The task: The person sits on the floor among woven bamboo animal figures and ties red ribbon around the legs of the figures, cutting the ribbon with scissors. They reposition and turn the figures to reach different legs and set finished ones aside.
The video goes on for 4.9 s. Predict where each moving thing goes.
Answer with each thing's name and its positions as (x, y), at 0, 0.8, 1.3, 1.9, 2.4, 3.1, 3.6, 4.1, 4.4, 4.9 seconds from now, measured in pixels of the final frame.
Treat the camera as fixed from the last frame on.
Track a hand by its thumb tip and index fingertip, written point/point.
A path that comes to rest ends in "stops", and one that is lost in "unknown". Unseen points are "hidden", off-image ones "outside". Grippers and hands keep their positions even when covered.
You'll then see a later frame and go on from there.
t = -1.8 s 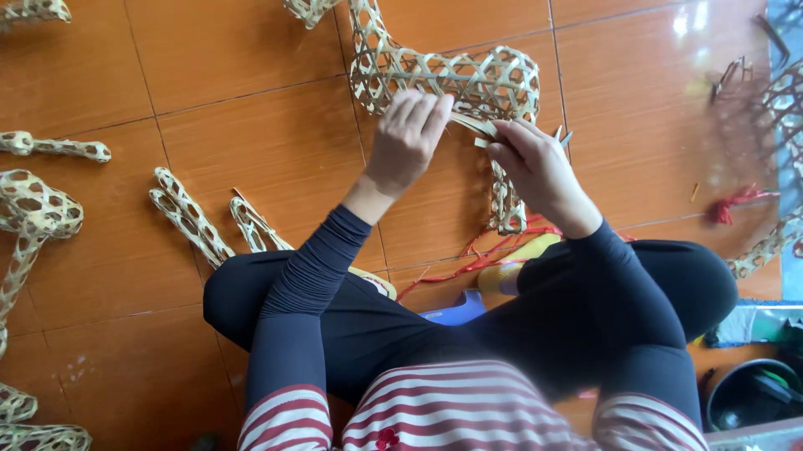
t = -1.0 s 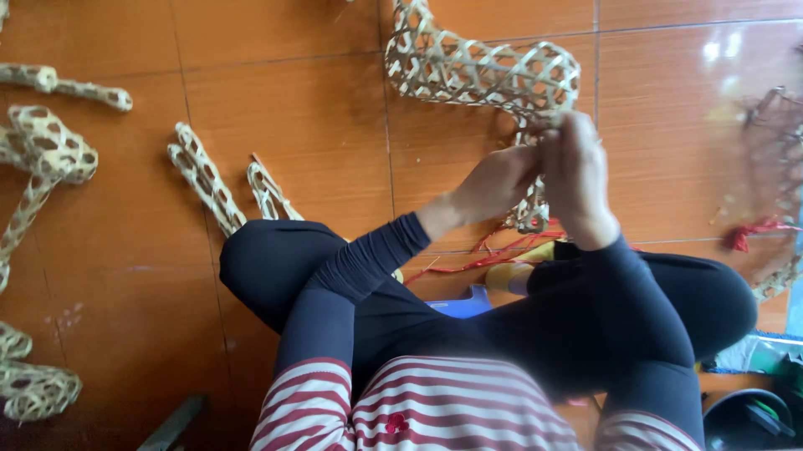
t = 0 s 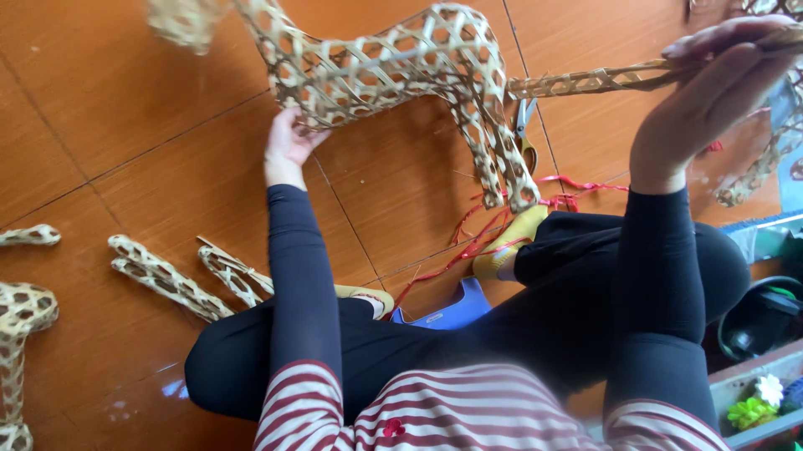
woven bamboo horse figure: (370, 69) (104, 227) (270, 123) (286, 97) (263, 115) (204, 161) (267, 170) (251, 191) (259, 181) (289, 159)
woven bamboo leg tube: (615, 79) (334, 136) hidden hidden (355, 129) (369, 148) (378, 161) (389, 168) (376, 163) (371, 162)
left hand: (293, 105)/(305, 102) (287, 152)/(190, 119) (334, 167)/(306, 143) (346, 158)/(329, 144) (329, 151)/(296, 128) (312, 147)/(240, 121) (331, 137)/(316, 128) (314, 140)/(255, 121) (311, 137)/(263, 122) (337, 130)/(320, 127)
right hand: (751, 47)/(751, 20) (343, 148)/(355, 149) (349, 141)/(349, 136) (369, 140)/(370, 138) (359, 127)/(362, 148) (343, 118)/(356, 129) (356, 125)/(352, 116) (359, 122)/(344, 127) (358, 118)/(343, 120) (369, 109)/(357, 128)

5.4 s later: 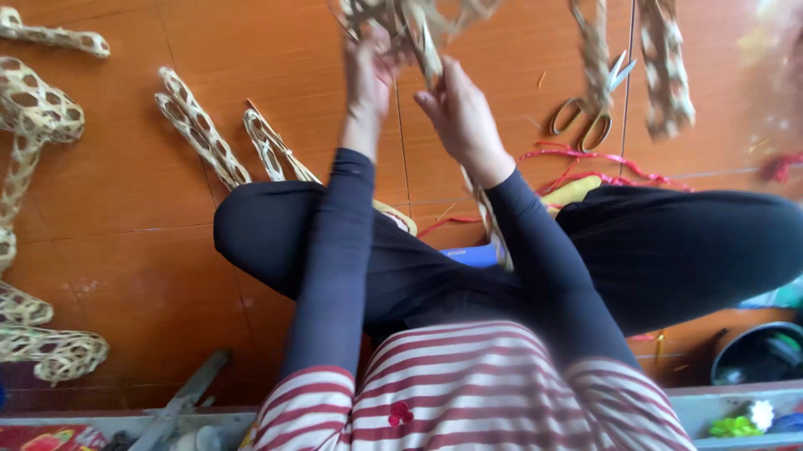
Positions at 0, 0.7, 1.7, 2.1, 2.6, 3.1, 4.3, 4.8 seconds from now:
woven bamboo horse figure: (414, 13) (459, 40) (476, 24) (469, 31) (485, 41) (496, 55) (494, 66) (501, 68)
woven bamboo leg tube: (467, 169) (478, 187) (463, 172) (483, 180) (496, 192) (483, 205) (477, 208) (477, 209)
red ribbon length: (546, 148) (546, 148) (555, 139) (491, 84) (531, 132) (554, 114) (570, 123) hidden
left hand: (378, 32)/(380, 17) (445, 62)/(441, 71) (430, 77)/(428, 81) (437, 81)/(434, 93) (450, 86)/(448, 96) (436, 106)/(434, 97) (440, 117)/(440, 111) (442, 114)/(439, 113)
right hand: (417, 99)/(432, 70) (442, 104)/(453, 92) (571, 133)/(572, 130) (495, 83)/(497, 79) (459, 97)/(458, 91) (452, 102)/(445, 111) (447, 111)/(443, 123) (448, 111)/(439, 115)

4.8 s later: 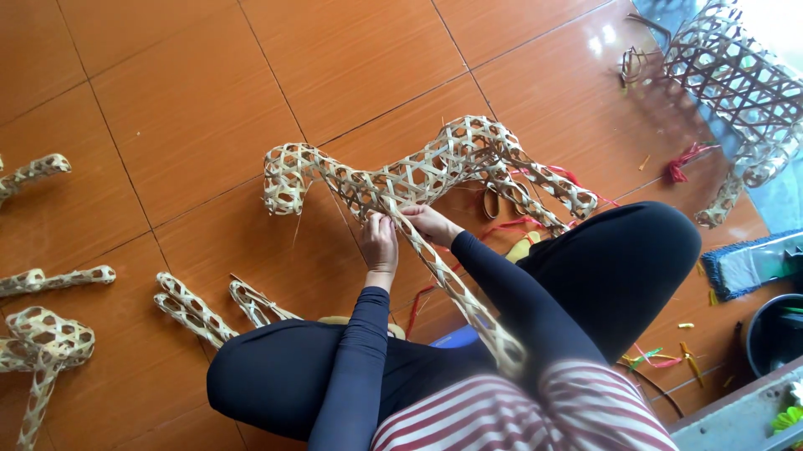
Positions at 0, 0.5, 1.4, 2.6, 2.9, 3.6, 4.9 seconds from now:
woven bamboo horse figure: (424, 173) (424, 173) (434, 161) (436, 162) (439, 156) (433, 162) (428, 170)
woven bamboo leg tube: (452, 286) (458, 284) (470, 287) (473, 288) (476, 285) (479, 292) (473, 291)
red ribbon length: hidden hidden (412, 209) (430, 218) (426, 199) (423, 214) (425, 203)
left hand: (392, 220)/(390, 220) (391, 220)/(391, 219) (410, 203)/(407, 205) (399, 209)/(400, 208) (393, 201)/(394, 209) (403, 196)/(403, 200) (401, 209)/(387, 184)
right hand: (397, 216)/(392, 221) (399, 220)/(394, 223) (403, 192)/(406, 197) (408, 202)/(415, 199) (415, 197)/(424, 196) (406, 209)/(407, 197) (408, 218)/(406, 215)

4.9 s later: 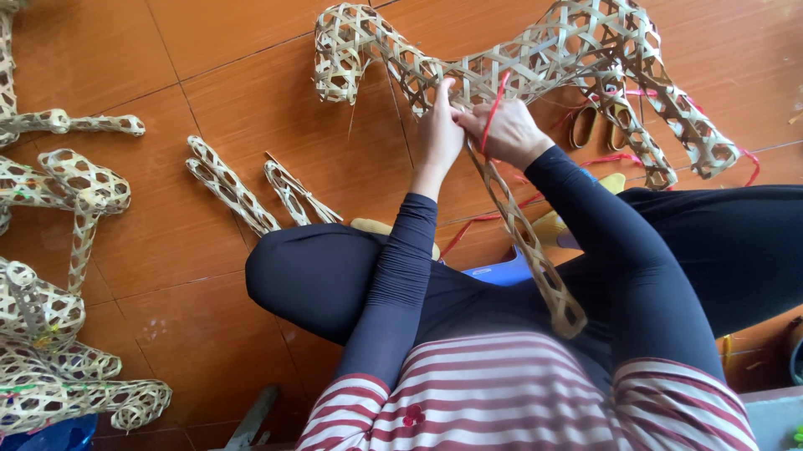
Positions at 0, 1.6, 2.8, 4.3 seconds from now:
woven bamboo horse figure: (508, 70) (502, 69) (515, 52) (496, 57)
woven bamboo leg tube: (518, 225) (508, 213) (510, 215) (515, 216)
red ribbon length: (492, 113) (579, 51) (591, 54) (543, 129)
scissors with yellow-brown handles: (600, 115) (600, 115) (563, 139) hidden
left hand: (461, 114)/(452, 78) (463, 111)/(458, 121) (474, 96)/(466, 101) (532, 132)/(531, 136)
right hand: (468, 128)/(467, 123) (638, 71)/(614, 74) (548, 136)/(560, 136) (535, 140)/(539, 134)

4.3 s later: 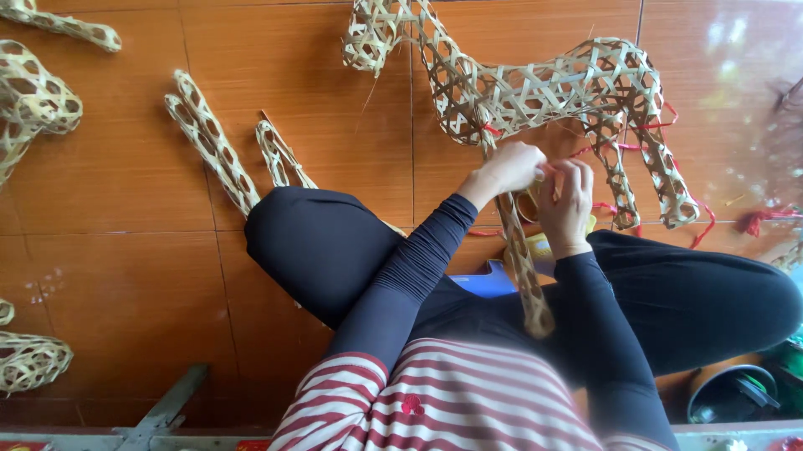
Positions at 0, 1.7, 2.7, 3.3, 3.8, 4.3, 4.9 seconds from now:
woven bamboo horse figure: (533, 94) hidden (491, 15) (500, 32) (461, 66) (448, 60) (488, 51)
woven bamboo leg tube: (514, 238) hidden (397, 147) (388, 146) (400, 134) (406, 144) (396, 136)
red ribbon length: (552, 168) (475, 112) (465, 142) (466, 149) (469, 158) (472, 157) (479, 178)
right hand: (548, 174)/(552, 170) (477, 119)/(463, 109) (426, 34)/(422, 39) (421, 43)/(429, 56) (431, 40)/(434, 70) (414, 43)/(433, 79) (482, 30)/(469, 70)

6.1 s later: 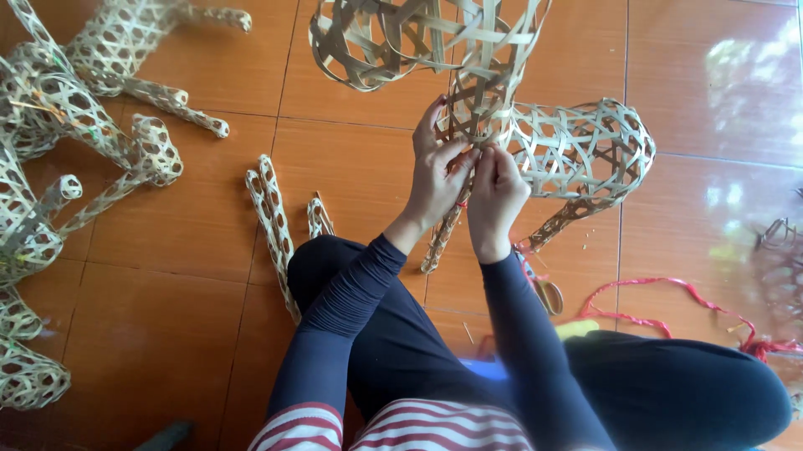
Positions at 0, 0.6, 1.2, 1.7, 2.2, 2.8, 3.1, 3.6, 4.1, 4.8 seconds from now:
woven bamboo horse figure: (546, 148) (543, 147) (539, 145) (518, 141) (527, 149) (522, 152) (534, 163) (529, 147) (531, 150) (514, 156)
woven bamboo leg tube: (445, 228) (443, 230) (449, 227) (447, 243) (434, 236) (424, 242) (432, 221) (438, 231) (440, 235) (432, 234)
red ribbon length: (483, 153) (475, 181) (480, 183) (479, 170) (437, 221) (438, 245) (419, 253) (408, 262) (401, 262) (480, 215)
left hand: (475, 152)/(478, 138) (459, 146)/(462, 135) (447, 174)/(442, 173) (468, 176)/(465, 170) (468, 182)/(465, 170) (458, 178)/(462, 166) (439, 179)/(443, 170) (470, 188)/(467, 180) (463, 197)/(462, 191) (448, 196)/(452, 184)
right hand: (490, 149)/(486, 147) (477, 157)/(466, 142) (492, 157)/(492, 161) (483, 178)/(483, 184) (485, 170)/(487, 169) (476, 175)/(466, 159) (492, 165)/(499, 172) (486, 174)/(492, 181) (524, 207)/(507, 190) (458, 213)/(463, 206)

